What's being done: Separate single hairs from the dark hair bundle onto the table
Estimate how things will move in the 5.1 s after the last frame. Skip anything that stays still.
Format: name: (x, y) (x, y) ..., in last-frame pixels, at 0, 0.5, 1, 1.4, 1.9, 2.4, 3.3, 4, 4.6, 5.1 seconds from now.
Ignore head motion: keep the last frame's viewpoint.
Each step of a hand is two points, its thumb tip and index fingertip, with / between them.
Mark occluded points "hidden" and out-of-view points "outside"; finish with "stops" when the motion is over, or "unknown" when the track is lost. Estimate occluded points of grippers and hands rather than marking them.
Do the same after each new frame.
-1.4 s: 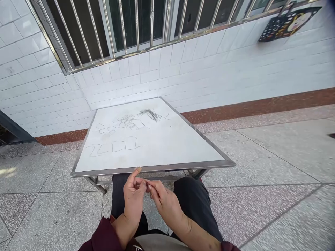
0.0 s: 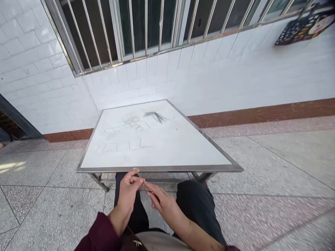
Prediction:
thin strand bent into a zigzag: (144, 182) (141, 186) (142, 187) (142, 187) (143, 189) (144, 181) (146, 190) (149, 189) (146, 185) (148, 187)
left hand: (144, 177)/(139, 169) (137, 175)/(133, 168) (138, 175)/(134, 169) (138, 176)/(134, 169) (141, 179)/(137, 171) (135, 174)/(133, 165) (150, 196)/(147, 183) (152, 197)/(148, 180) (146, 188)/(139, 174) (147, 190)/(143, 176)
right hand: (150, 191)/(143, 183) (149, 195)/(145, 193) (148, 197)/(146, 201) (147, 199)/(147, 204) (148, 202)/(146, 206) (152, 198)/(150, 203) (150, 202)/(148, 205) (153, 198)/(150, 199) (160, 190)/(156, 183) (160, 190)/(157, 190)

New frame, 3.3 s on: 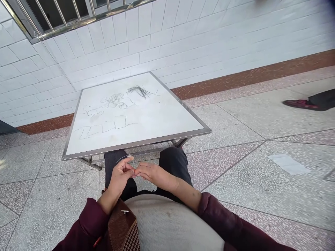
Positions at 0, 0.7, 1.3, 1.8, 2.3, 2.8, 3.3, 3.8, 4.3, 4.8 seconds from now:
thin strand bent into a zigzag: (133, 165) (136, 164) (133, 161) (135, 162) (135, 164) (134, 162) (134, 161) (136, 156) (135, 160) (139, 163)
left hand: (137, 169)/(133, 158) (138, 170)/(134, 156) (133, 164)/(126, 152) (134, 165)/(129, 153) (135, 168)/(131, 155) (135, 168)/(131, 155) (136, 167)/(125, 152) (127, 161)/(126, 155) (128, 163)/(123, 152) (134, 169)/(135, 159)
right hand: (137, 175)/(135, 177) (140, 170)/(137, 172) (145, 162)/(141, 157) (145, 163)/(143, 163) (148, 164)/(146, 167) (150, 161)/(146, 165) (138, 163)/(135, 161) (141, 157)/(143, 160) (139, 166)/(141, 168) (144, 165)/(145, 168)

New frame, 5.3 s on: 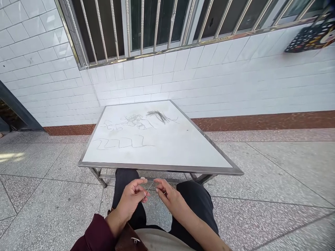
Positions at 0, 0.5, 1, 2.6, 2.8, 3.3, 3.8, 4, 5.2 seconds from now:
thin strand bent into a zigzag: (151, 185) (150, 189) (146, 186) hidden (143, 139) (143, 139) (142, 140) (142, 140) (138, 142)
left hand: (149, 191)/(147, 182) (146, 196)/(146, 183) (138, 190)/(142, 177) (114, 155)/(114, 151) (114, 155)/(113, 151) (114, 155)/(115, 152) (114, 155)/(116, 152) (126, 153)/(127, 148) (159, 141)/(156, 134)
right hand: (158, 188)/(154, 183) (157, 190)/(155, 192) (156, 190)/(156, 193) unknown

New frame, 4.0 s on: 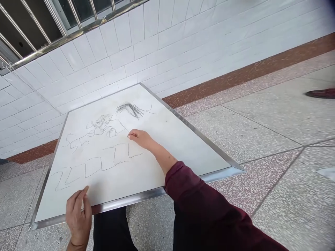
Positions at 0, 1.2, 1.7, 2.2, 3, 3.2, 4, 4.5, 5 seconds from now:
thin strand bent into a zigzag: (114, 151) (112, 152) (112, 150) (103, 156) stops
dark hair bundle: (129, 107) (129, 107) (129, 107) (129, 107) (129, 107) (129, 107) (129, 107) (131, 106) (141, 122)
left hand: (87, 191)/(89, 181) (132, 149)/(127, 139) (131, 146)/(129, 136) (111, 186)/(114, 174) (123, 195)/(119, 178) (120, 197)/(117, 181) (112, 193)/(112, 181) stops
right hand: (130, 135)/(130, 137) (133, 140)/(131, 136) (132, 140)/(130, 137) (136, 130)/(133, 134) (152, 158)/(149, 156) (151, 157)/(148, 156) (136, 124)/(136, 120) (134, 112)/(138, 110) (149, 130)/(151, 128)

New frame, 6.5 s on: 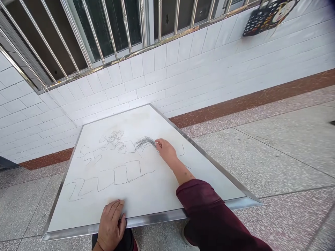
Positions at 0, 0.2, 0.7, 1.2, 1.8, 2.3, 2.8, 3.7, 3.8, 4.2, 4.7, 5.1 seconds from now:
single thin dark strand: hidden hidden hidden hidden hidden hidden hidden hidden hidden (160, 133) (154, 145) (140, 194)
right hand: (158, 144)/(156, 143) (159, 143)/(156, 143) (159, 141)/(158, 142) (160, 140)/(159, 140) (159, 145)/(158, 144) (154, 150)/(153, 152) (151, 152)/(151, 154) (153, 148)/(150, 148) (154, 146)/(151, 146) (159, 136)/(159, 138) (153, 140)/(154, 140) (142, 197)/(142, 198)

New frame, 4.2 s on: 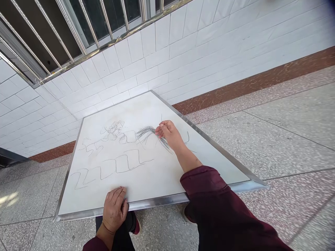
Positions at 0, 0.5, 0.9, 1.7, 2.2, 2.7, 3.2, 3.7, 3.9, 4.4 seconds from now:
single thin dark strand: (161, 121) (154, 134) (140, 182) (134, 245) (134, 237) (138, 233) (128, 237) (129, 243) (129, 243) (129, 241)
left hand: (123, 200)/(127, 189) (123, 199)/(128, 191) (122, 200)/(125, 191) outside/(131, 229) outside/(127, 222) (121, 245)/(131, 229) (108, 244)/(110, 218) (119, 245)/(120, 218) (122, 241)/(123, 215) (122, 239)/(125, 214)
right hand: (160, 124)/(160, 126) (153, 128)/(154, 129) (142, 185)/(142, 186) (146, 241)/(143, 239) (146, 239)/(141, 237) (145, 233)/(144, 238) (150, 233)/(148, 236) outside outside outside/(134, 249)

